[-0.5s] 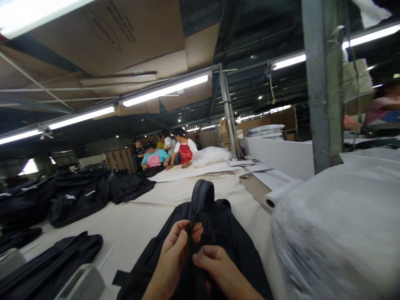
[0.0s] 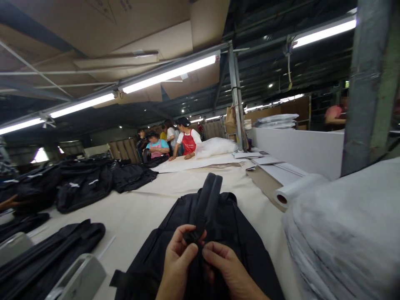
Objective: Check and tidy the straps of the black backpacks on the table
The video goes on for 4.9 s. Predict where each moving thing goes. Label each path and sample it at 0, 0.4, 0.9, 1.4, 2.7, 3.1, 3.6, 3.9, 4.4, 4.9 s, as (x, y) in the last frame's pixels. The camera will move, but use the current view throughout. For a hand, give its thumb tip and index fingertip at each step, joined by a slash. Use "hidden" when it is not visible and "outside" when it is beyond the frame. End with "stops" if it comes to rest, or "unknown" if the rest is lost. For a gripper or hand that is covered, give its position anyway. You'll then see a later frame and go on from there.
black backpack: (197, 246) (199, 252) (200, 251) (199, 249) (198, 251) (198, 253) (199, 254) (198, 253) (205, 263) (212, 271)
left hand: (195, 242)/(192, 229) (191, 240)/(194, 231) (185, 239)/(190, 230) (186, 239)/(190, 230) (195, 245)/(194, 237) (190, 242)/(187, 235) (194, 251)/(191, 243) (194, 250)/(194, 241) (211, 260)/(212, 253) (219, 246)/(214, 262)
right hand: (202, 249)/(207, 262) (200, 253)/(202, 262) (196, 259)/(205, 268) (196, 253)/(199, 265) (199, 252)/(201, 259) (202, 252)/(204, 262) (203, 251)/(209, 262) (199, 257)/(198, 257) (210, 235)/(209, 231) (219, 233)/(215, 237)

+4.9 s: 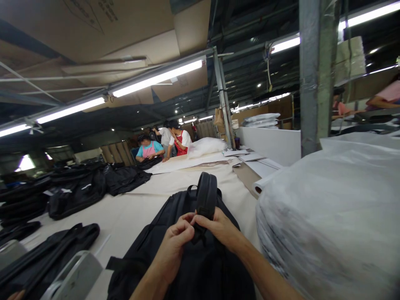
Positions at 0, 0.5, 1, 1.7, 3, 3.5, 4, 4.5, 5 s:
black backpack: (189, 246) (188, 245) (183, 249) (183, 248) (178, 246) (174, 254) (170, 251) (171, 256) (171, 259)
left hand: (194, 227)/(191, 239) (200, 232)/(195, 243) (191, 203)/(195, 209) (216, 245)/(214, 256) (215, 246)/(216, 256) (221, 263)/(222, 273) (212, 265)/(212, 268) (225, 278)/(221, 271) (222, 259)/(224, 249)
right hand: (196, 218)/(194, 222) (196, 215)/(196, 220) (201, 217)/(196, 208) (210, 201)/(207, 202) (215, 174)/(210, 178) (218, 174)/(213, 178) (214, 167)/(208, 170) (212, 167)/(207, 169) (206, 168)/(201, 170)

